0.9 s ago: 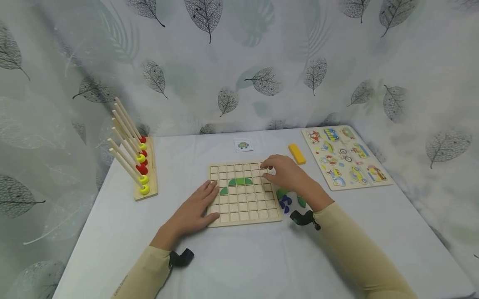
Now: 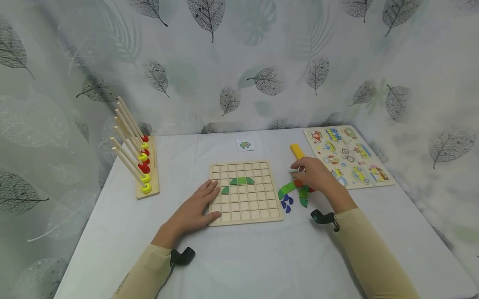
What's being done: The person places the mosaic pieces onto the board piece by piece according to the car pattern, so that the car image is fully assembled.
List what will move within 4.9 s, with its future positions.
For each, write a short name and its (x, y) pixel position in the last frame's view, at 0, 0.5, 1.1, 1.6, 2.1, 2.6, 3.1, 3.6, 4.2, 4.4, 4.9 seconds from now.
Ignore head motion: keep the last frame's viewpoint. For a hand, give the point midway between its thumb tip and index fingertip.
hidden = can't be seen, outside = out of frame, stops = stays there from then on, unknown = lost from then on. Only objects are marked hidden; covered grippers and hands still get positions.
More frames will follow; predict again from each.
light green square tile: (295, 174) (294, 175) (294, 175) (294, 174) (293, 174) (286, 171) (279, 169) (269, 170) (257, 174) (253, 175) (246, 177)
right hand: (294, 172) (295, 176) (295, 175) (295, 175) (294, 175) (287, 172) (281, 172) (271, 172) (258, 177) (254, 178) (248, 180)

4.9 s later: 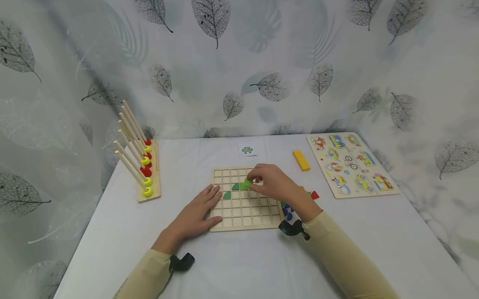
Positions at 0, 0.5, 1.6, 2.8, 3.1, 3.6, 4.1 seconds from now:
light green square tile: (248, 183) (242, 187) (236, 192) stops
right hand: (249, 185) (244, 189) (237, 194) (236, 195) (237, 194) (246, 185) (261, 181)

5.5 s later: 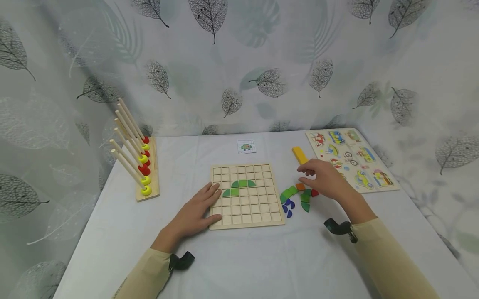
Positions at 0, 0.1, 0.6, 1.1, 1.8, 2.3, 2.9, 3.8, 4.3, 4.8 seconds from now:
orange square tile: (300, 187) (300, 187) (300, 187) (300, 186) (299, 184) (299, 183) (295, 180) (278, 178) (265, 179) (254, 182)
right hand: (301, 177) (302, 178) (302, 183) (301, 187) (301, 187) (300, 186) (296, 182) (279, 180) (267, 181) (255, 184)

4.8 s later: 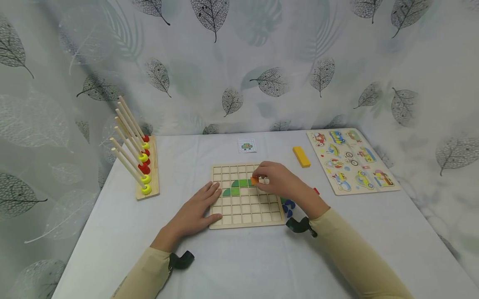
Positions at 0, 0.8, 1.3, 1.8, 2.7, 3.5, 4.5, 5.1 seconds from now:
orange square tile: (254, 181) (246, 186) (244, 189) stops
right hand: (256, 184) (248, 189) (245, 191) (245, 193) (249, 191) (273, 182) (297, 179) (311, 183)

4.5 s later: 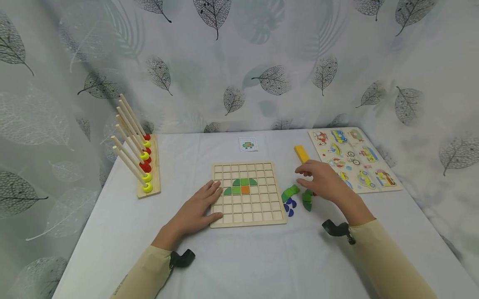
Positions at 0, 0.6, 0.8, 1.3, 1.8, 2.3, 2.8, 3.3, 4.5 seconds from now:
red quarter-circle tile: (316, 192) (316, 192) (316, 192) (315, 191) (317, 191) (319, 191) (318, 188) (314, 182) (293, 179)
right hand: (298, 179) (312, 182) (314, 184) (317, 191) (320, 194) (319, 194) (318, 191) (313, 186) (293, 183)

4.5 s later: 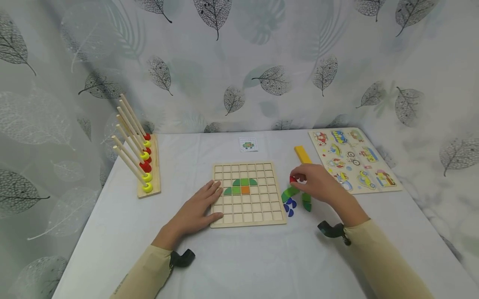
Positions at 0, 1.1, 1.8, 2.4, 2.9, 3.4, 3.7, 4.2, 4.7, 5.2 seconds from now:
red quarter-circle tile: (293, 179) (275, 179) (264, 182) (258, 184) (256, 186) (254, 188) stops
right hand: (293, 183) (274, 184) (263, 187) (258, 189) (255, 190) (254, 191) (255, 191) (255, 192) (257, 189) (266, 186)

